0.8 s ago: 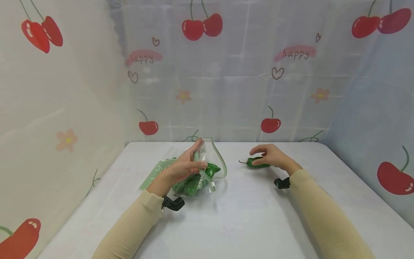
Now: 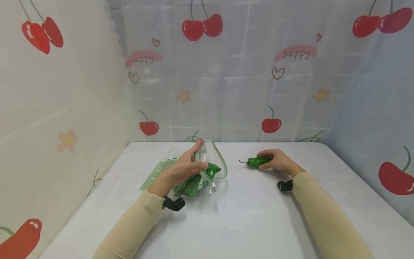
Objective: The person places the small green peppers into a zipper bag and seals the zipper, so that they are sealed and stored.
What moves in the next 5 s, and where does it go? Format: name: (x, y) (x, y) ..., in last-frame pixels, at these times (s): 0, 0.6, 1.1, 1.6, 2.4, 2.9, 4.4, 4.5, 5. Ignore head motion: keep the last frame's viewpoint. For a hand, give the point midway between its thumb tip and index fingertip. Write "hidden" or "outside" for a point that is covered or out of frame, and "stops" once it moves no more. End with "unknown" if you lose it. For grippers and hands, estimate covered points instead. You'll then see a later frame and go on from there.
small green pepper: (259, 163) (259, 163) (258, 162) (257, 161) (257, 160) (257, 157) (240, 154) (239, 154) (230, 155)
right hand: (260, 162) (261, 162) (260, 161) (260, 161) (259, 159) (259, 155) (242, 154) (240, 154) (232, 155)

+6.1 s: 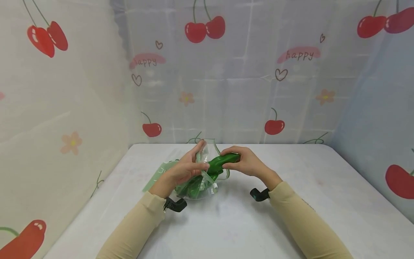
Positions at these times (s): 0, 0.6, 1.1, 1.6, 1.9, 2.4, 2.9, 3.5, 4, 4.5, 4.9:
small green pepper: (223, 160) (220, 164) (216, 167) (213, 167) (212, 167) (211, 171) (209, 173) hidden hidden hidden hidden
left hand: (208, 152) (208, 152) (208, 151) (208, 151) (208, 151) (208, 151) (208, 151) (210, 152) (210, 151) (215, 153) (223, 164)
right hand: (224, 162) (222, 164) (221, 161) (224, 160) (222, 161) (219, 166) (216, 167) (226, 157) (227, 161) (228, 160) (229, 155)

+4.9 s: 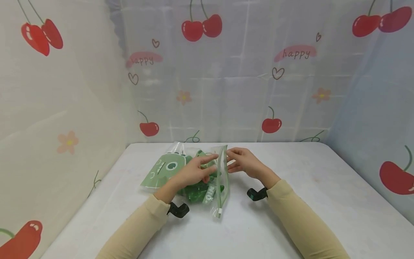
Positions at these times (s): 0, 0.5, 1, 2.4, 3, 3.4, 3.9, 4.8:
left hand: (220, 162) (225, 171) (223, 177) (223, 170) (226, 187) (233, 208) (235, 205) (235, 199)
right hand: (226, 153) (228, 155) (231, 155) (229, 176) (228, 180) (230, 173) (229, 171) (229, 175)

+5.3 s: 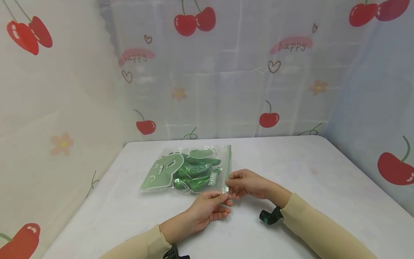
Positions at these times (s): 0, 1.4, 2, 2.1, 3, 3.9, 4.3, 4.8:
right hand: (228, 185) (229, 191) (230, 189) (230, 188) (229, 184) (230, 178) (230, 176) (230, 174)

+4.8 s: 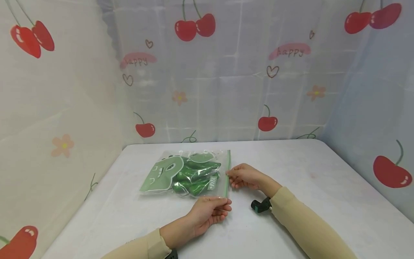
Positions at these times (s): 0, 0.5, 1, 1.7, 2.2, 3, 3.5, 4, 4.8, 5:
right hand: (229, 176) (230, 174) (230, 173) (229, 168) (229, 165) (230, 162) (230, 160) (230, 159) (229, 156) (230, 155)

